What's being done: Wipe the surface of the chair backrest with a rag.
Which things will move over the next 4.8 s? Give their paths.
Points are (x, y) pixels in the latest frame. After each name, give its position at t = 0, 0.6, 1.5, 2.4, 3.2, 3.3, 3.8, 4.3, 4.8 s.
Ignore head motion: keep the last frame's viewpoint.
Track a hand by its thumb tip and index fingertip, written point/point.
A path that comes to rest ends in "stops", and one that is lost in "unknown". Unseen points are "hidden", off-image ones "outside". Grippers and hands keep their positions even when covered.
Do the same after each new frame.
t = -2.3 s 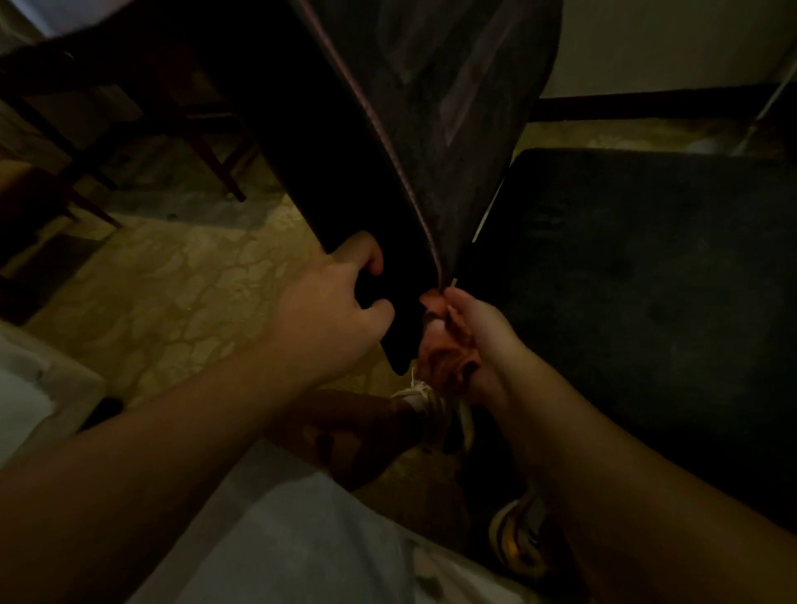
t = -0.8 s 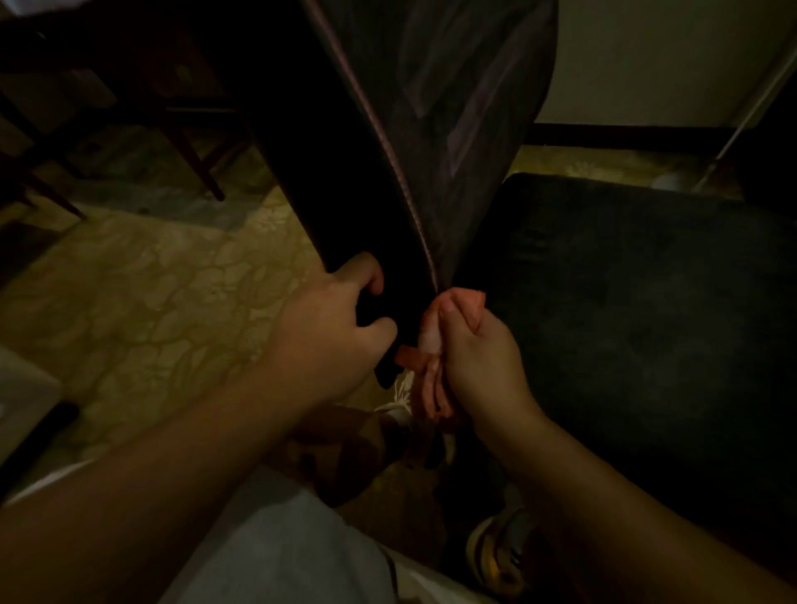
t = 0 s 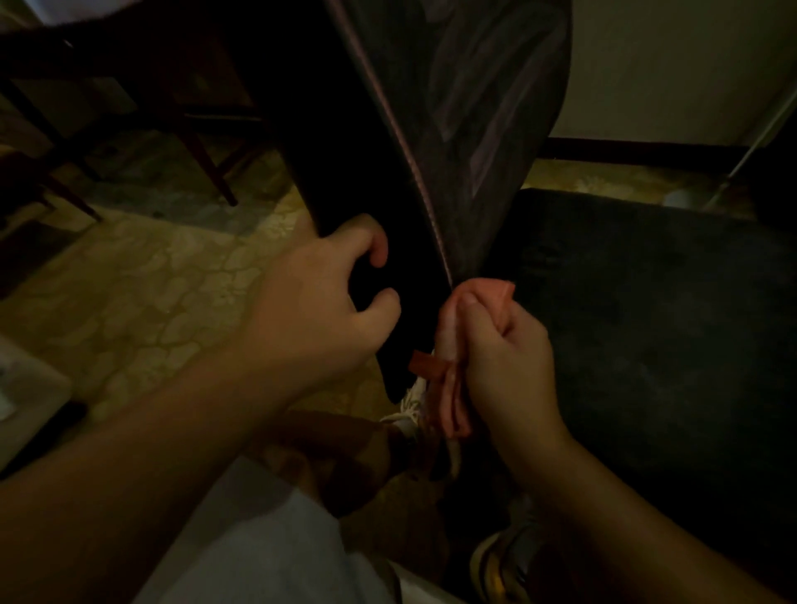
orange-red rag: (452, 355) (441, 379) (476, 386) (458, 335) (452, 317) (462, 337) (442, 274) (426, 221) (430, 214)
black swivel office chair: (471, 234) (469, 235) (475, 197) (455, 158) (431, 137) stops
left hand: (394, 288)/(379, 262) (392, 297)/(377, 268) (400, 304)/(384, 278) (363, 223)/(341, 196) (359, 228)/(341, 205) (362, 229)/(343, 205) (363, 226)/(343, 200) (369, 238)/(353, 188) (320, 125)/(283, 46)
right hand: (466, 298)/(450, 323) (452, 327)/(439, 348) (459, 316)/(438, 351) (442, 293)/(450, 324) (427, 267)/(440, 304) (442, 294)/(451, 333) (412, 225)/(457, 262) (412, 194)/(459, 236) (404, 195)/(444, 215)

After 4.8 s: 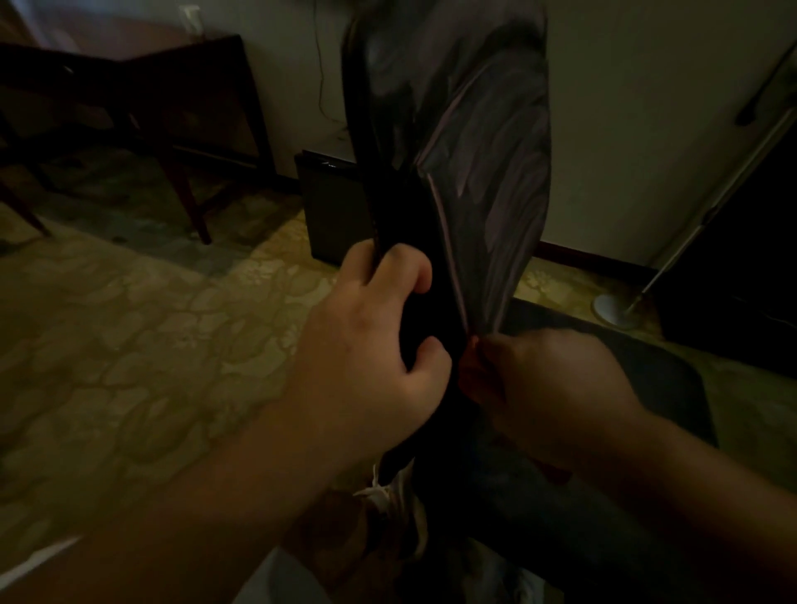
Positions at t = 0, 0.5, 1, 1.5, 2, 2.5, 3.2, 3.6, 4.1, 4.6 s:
orange-red rag: (476, 374) (470, 305) (456, 306) (458, 245) (437, 229) (444, 297) (463, 428) (514, 523) (604, 587) (600, 590)
black swivel office chair: (479, 311) (479, 311) (476, 319) (480, 324) (472, 312) (472, 312) (484, 320) (524, 287) (585, 314) (685, 371)
left hand: (434, 336)/(420, 287) (436, 336)/(427, 284) (423, 354)/(425, 304) (444, 347)/(434, 298) (434, 347)/(426, 298) (427, 344)/(424, 292) (434, 363)/(423, 335) (429, 277)/(405, 248) (520, 550)/(516, 497) (527, 507)/(518, 471)
right hand: (461, 360)/(482, 372) (462, 288)/(495, 311) (441, 299)/(470, 307) (435, 222)/(495, 244) (408, 206)/(464, 225) (440, 296)/(443, 299) (458, 404)/(473, 438) (509, 476)/(516, 501) (594, 528)/(587, 547) (608, 542)/(603, 534)

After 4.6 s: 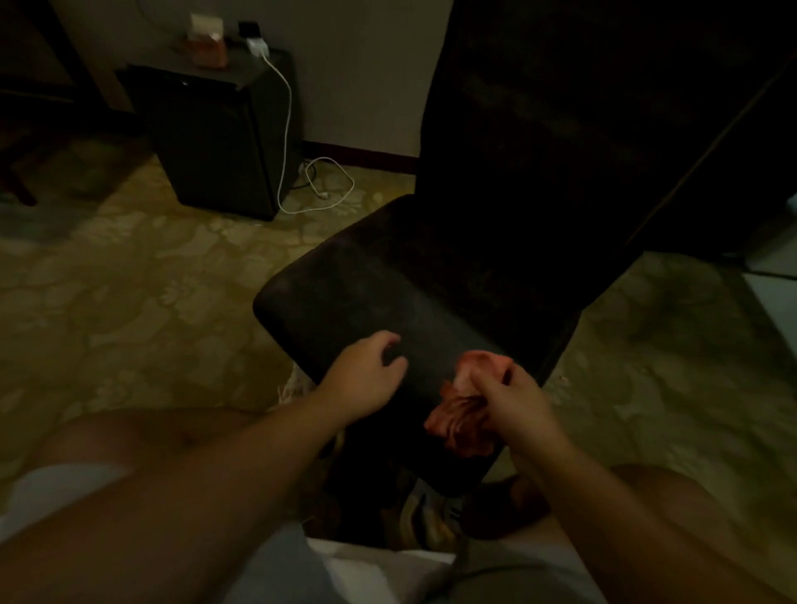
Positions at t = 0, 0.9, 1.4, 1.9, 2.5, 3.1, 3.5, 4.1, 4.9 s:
orange-red rag: (468, 403) (499, 408) (505, 431) (553, 408) (565, 422) (563, 425) (565, 422) (565, 422) (563, 399)
black swivel office chair: (517, 212) (599, 262) (611, 295) (586, 283) (589, 277) stops
left hand: (405, 359)/(398, 336) (500, 386)/(508, 389) (513, 402)/(513, 405) (559, 395)/(557, 392) (566, 392)/(572, 407) (568, 392)/(573, 406) (568, 395)/(574, 404) (574, 390)/(581, 403) (562, 363)/(565, 374)
right hand: (469, 365)/(469, 363) (670, 350)/(675, 345) (633, 382)/(649, 371) (615, 393)/(650, 369) (618, 390)/(658, 374) (616, 388)/(659, 371) (618, 388)/(658, 372) (616, 385)/(661, 368) (608, 389)/(652, 369)

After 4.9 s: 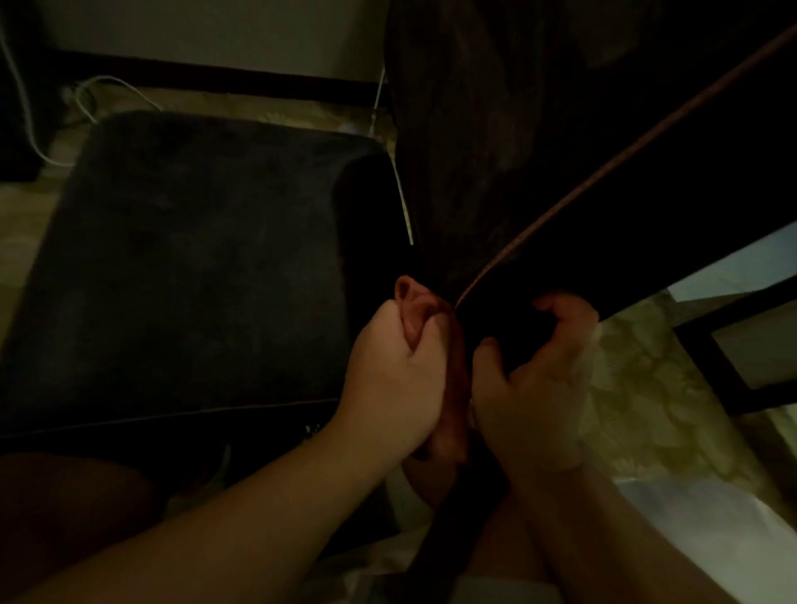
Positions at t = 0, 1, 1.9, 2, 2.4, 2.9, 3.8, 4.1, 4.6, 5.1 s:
orange-red rag: (445, 361) (416, 335) (497, 237) (518, 216) (573, 181) (535, 219) outside (753, 82) outside outside
left hand: (436, 312)/(442, 327) (431, 329)/(431, 334) (517, 231)/(498, 252) (548, 208)/(521, 226) (606, 162)/(568, 178) (566, 205)/(530, 232) outside/(764, 20) outside/(722, 99) outside outside
right hand: (496, 336)/(544, 297) (495, 346)/(527, 308) (648, 226)/(701, 189) (645, 230)/(694, 194) (632, 247)/(690, 201) (759, 169)/outside outside outside outside outside

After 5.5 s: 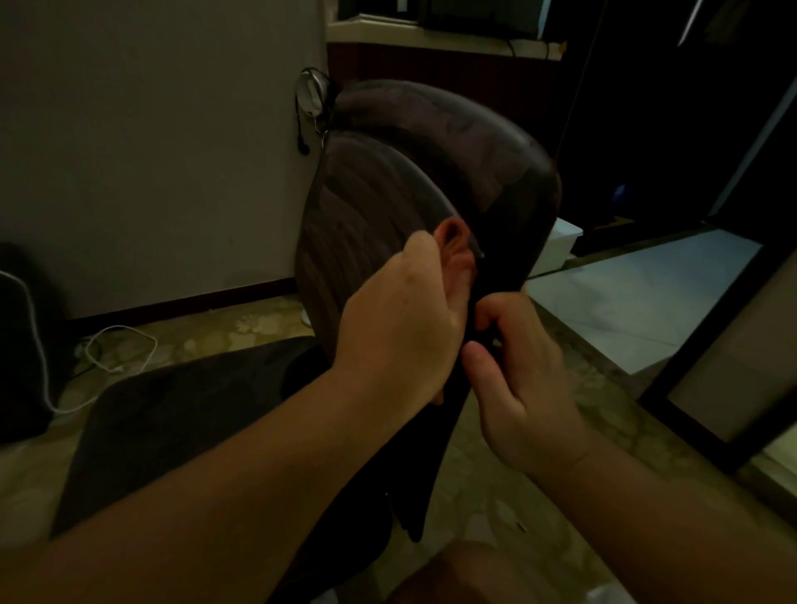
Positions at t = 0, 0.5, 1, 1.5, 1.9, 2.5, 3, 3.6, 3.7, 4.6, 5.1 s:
orange-red rag: (456, 259) (471, 240) (346, 482) (229, 535) (190, 595) outside outside outside outside outside (179, 529)
black swivel office chair: (367, 346) (367, 346) (373, 338) (305, 334) (254, 338) (248, 362) (250, 383) (260, 372) stops
left hand: (469, 256)/(446, 276) (481, 240)/(458, 257) (358, 486)/(336, 503) (242, 522)/(224, 536) (197, 543)/(183, 566) (206, 587)/outside outside outside outside outside (132, 483)/(213, 477)
right hand: (466, 341)/(470, 334) (468, 359)/(478, 344) (458, 340)/(471, 336) (378, 442)/(370, 427) (308, 545)/(314, 529) (296, 547)/(302, 504) outside/(316, 566) (318, 600)/(315, 547) (321, 588)/(317, 538) outside (137, 545)/(171, 462)

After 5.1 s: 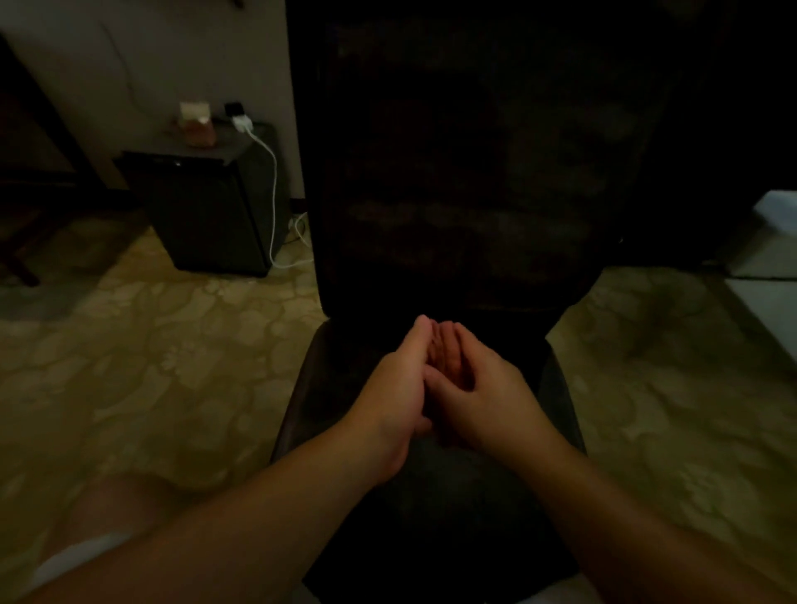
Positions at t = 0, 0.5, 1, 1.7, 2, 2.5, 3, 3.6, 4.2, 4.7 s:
orange-red rag: (441, 367) (618, 203) outside (678, 15) (682, 4) outside (658, 1) outside outside (567, 8)
black swivel office chair: (442, 274) (442, 274) (430, 275) (427, 271) (429, 273) (438, 276) (431, 276) (445, 280) (457, 281) (459, 284)
left hand: (425, 319)/(465, 340) (557, 72)/(546, 56) outside outside outside outside outside outside outside outside
right hand: (417, 364)/(436, 317) (609, 163)/(594, 149) outside outside outside outside outside outside outside outside

